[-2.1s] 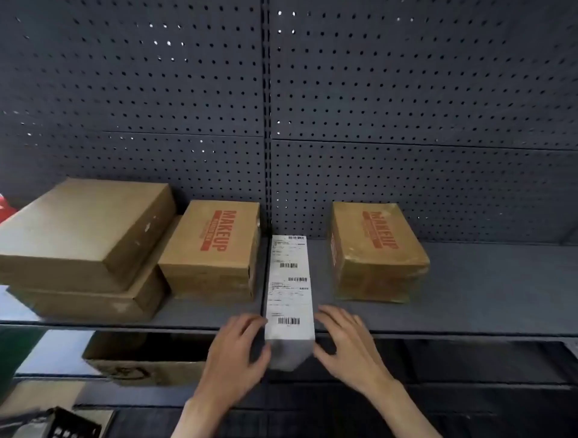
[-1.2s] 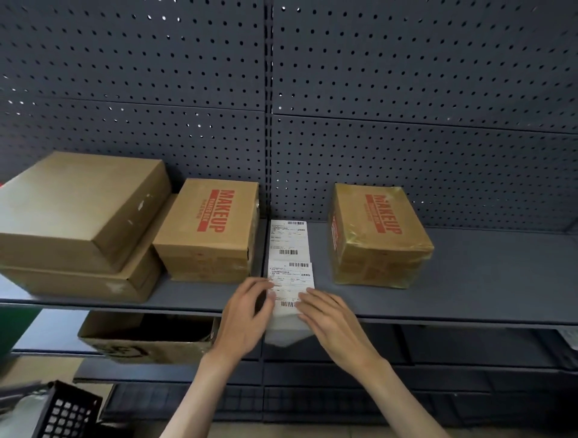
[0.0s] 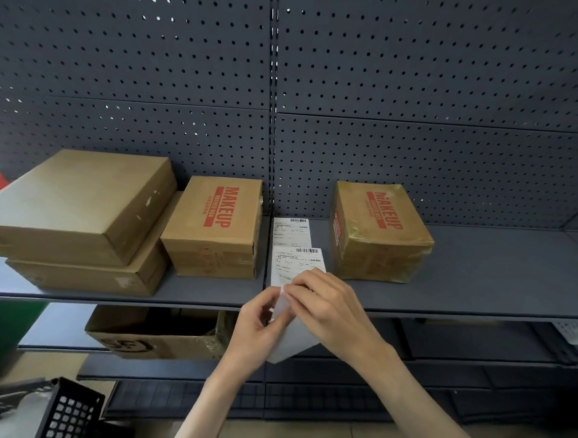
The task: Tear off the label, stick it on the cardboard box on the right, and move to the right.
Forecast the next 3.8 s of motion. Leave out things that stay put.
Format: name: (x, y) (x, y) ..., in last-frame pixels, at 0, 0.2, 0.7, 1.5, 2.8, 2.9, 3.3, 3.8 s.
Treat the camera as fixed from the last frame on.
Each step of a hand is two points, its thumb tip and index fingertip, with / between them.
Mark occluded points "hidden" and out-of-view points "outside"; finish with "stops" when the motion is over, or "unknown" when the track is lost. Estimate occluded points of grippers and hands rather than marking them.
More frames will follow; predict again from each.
strip of shipping labels: (293, 284) (292, 283) (291, 305) (288, 286) stops
white shipping label: (297, 272) (296, 270) (324, 266) (362, 220) (381, 202) (382, 201) (380, 204) (377, 206)
left hand: (296, 303)/(300, 294) (296, 308)/(291, 308) (280, 344)/(275, 351) (249, 343)/(251, 338) (362, 174)/(364, 180) (363, 172)/(365, 178) (365, 177)/(363, 182) (362, 184)/(361, 187)
right hand: (290, 292)/(290, 291) (296, 284)/(294, 290) (335, 232)/(332, 239) (384, 191)/(381, 198) (405, 223)/(406, 225) (405, 219)/(407, 221) (400, 223)/(407, 219) (392, 225)/(402, 220)

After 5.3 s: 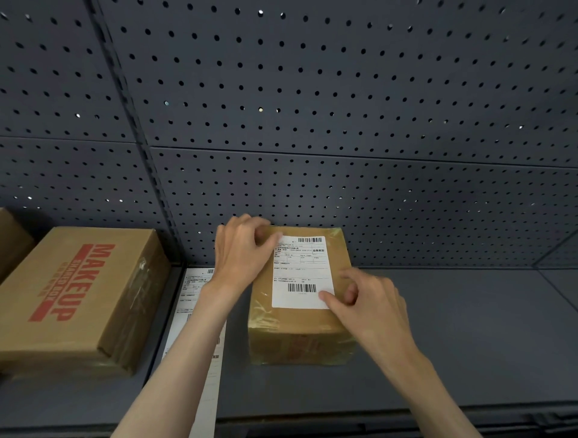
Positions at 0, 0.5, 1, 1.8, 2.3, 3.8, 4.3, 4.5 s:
cardboard MAKEUP box with yellow tape: (303, 300) (303, 300) (303, 300) (303, 300) (303, 300) (312, 298) (398, 290) (444, 291)
white shipping label: (302, 272) (302, 270) (302, 271) (302, 271) (302, 271) (312, 271) (438, 271) (505, 275)
left hand: (279, 232)/(270, 226) (296, 320)/(299, 299) (288, 321)/(284, 299) (293, 293)/(294, 272) (294, 281)/(292, 256) (295, 322)/(269, 279) (463, 327)/(409, 281) (554, 333)/(484, 288)
right hand: (321, 290)/(335, 281) (312, 316)/(301, 296) (333, 315)/(331, 289) (317, 295)/(308, 267) (317, 281)/(311, 246) (336, 328)/(354, 285) (499, 332)/(489, 287) outside/(566, 291)

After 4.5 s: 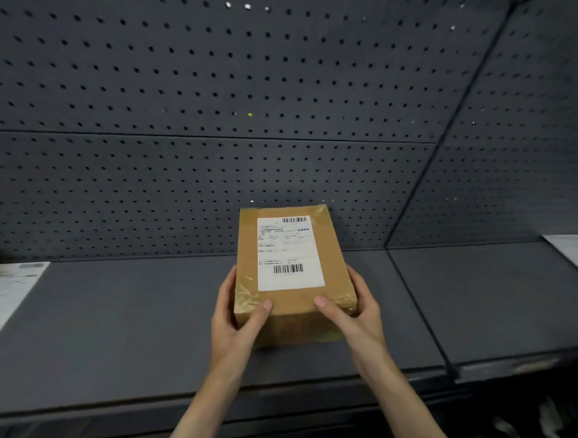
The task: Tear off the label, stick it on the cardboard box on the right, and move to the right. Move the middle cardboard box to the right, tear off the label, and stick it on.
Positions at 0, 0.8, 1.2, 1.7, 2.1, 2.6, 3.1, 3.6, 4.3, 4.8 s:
cardboard MAKEUP box with yellow tape: (294, 276) (350, 269) (350, 270) (378, 254) stops
brown cardboard MAKEUP box: outside outside outside outside outside outside outside outside (85, 285) (84, 286)
white shipping label: (289, 252) (371, 248) (371, 248) (377, 243) stops
left hand: (272, 305)/(242, 265) (375, 288)/(343, 259) (373, 283)/(342, 258) (218, 310)/(213, 287) (5, 334)/(22, 303) outside outside outside (13, 309)/outside (25, 310)/(13, 276)
right hand: (313, 304)/(333, 265) (415, 292)/(420, 263) (414, 289)/(427, 256) (275, 306)/(292, 276) (96, 330)/(137, 296) outside outside outside (16, 314)/(102, 269) (42, 315)/(116, 272)

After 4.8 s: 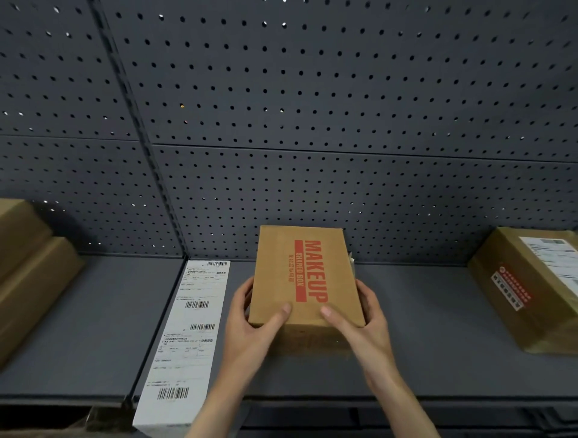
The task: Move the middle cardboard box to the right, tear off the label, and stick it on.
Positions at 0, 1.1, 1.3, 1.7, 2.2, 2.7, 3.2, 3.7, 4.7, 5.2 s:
strip of shipping labels: (187, 341) (191, 341) (186, 343) (185, 344) (182, 328) (178, 391) (187, 373) (179, 373) (193, 375) (193, 371)
white shipping label: hidden (156, 430) (151, 416) (161, 399) (147, 397) (154, 348) (157, 323) (160, 321) (195, 325) (216, 273)
left hand: (292, 308)/(262, 276) (152, 373)/(163, 358) (119, 357)/(118, 384) (138, 414)/(132, 407) (131, 374)/(128, 379) (121, 329)/(132, 337) (141, 387)/(142, 370) (146, 387)/(150, 371) outside/(141, 432) outside
right hand: (319, 313)/(348, 278) (169, 420)/(173, 403) (173, 392)/(174, 378) (171, 364)/(171, 361) (172, 351)/(185, 321) (166, 370)/(194, 330) (181, 332)/(201, 318) (128, 373)/(138, 361) (209, 269)/(202, 277) (233, 239)/(230, 243)

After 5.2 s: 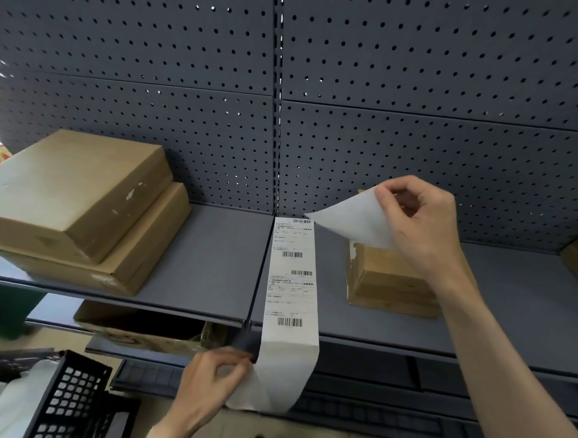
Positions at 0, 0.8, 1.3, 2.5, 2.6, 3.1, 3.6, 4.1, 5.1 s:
strip of shipping labels: (291, 312) (287, 275) stops
white shipping label: (357, 219) (362, 239) (409, 236) (414, 225) (414, 225) (411, 228) stops
left hand: (248, 361)/(254, 369) (335, 215)/(340, 218) (403, 198)/(400, 187) (405, 201)/(405, 187) (404, 201)/(404, 188) (405, 209)/(406, 191) (409, 209)/(404, 193) (402, 211)/(398, 197) (408, 238)/(401, 211)
right hand: (379, 190)/(374, 194) (381, 265)/(379, 268) (446, 252)/(457, 238) (430, 256)/(441, 248) (428, 257)/(442, 248) (429, 257)/(444, 246) (428, 255)/(442, 240) (429, 236)/(433, 219) (418, 236)/(409, 213)

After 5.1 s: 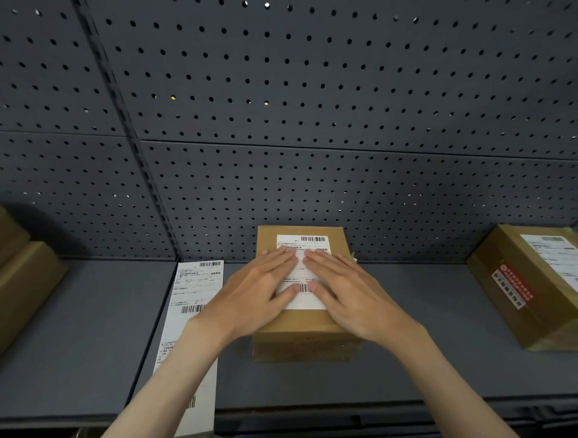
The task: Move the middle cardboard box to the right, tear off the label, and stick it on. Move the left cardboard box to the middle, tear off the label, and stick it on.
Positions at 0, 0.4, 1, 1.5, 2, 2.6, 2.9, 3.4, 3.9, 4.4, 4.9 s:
brown cardboard MAKEUP box: (305, 294) (305, 294) (305, 294) (305, 294) (309, 295) (359, 283) (445, 285) (476, 291) (475, 290) (467, 289) (467, 289)
white shipping label: (303, 271) (303, 271) (303, 271) (303, 271) (307, 272) (355, 261) (441, 263) (476, 271) stops
left hand: (300, 283)/(298, 249) (305, 294)/(300, 255) (297, 327)/(300, 288) (282, 332)/(285, 306) (289, 318)/(256, 280) (337, 317)/(306, 273) (440, 315)/(400, 273) (486, 313)/(442, 280) (487, 312)/(444, 280) (423, 318)/(397, 288) (226, 332)/(222, 302)
right hand: (312, 279)/(306, 251) (311, 295)/(307, 263) (326, 318)/(318, 289) (340, 326)/(330, 304) (329, 326)/(354, 278) (380, 322)/(402, 275) (474, 317)/(486, 277) (517, 324)/(516, 286) (531, 319)/(516, 280) (499, 313)/(486, 279) (300, 323)/(322, 292)

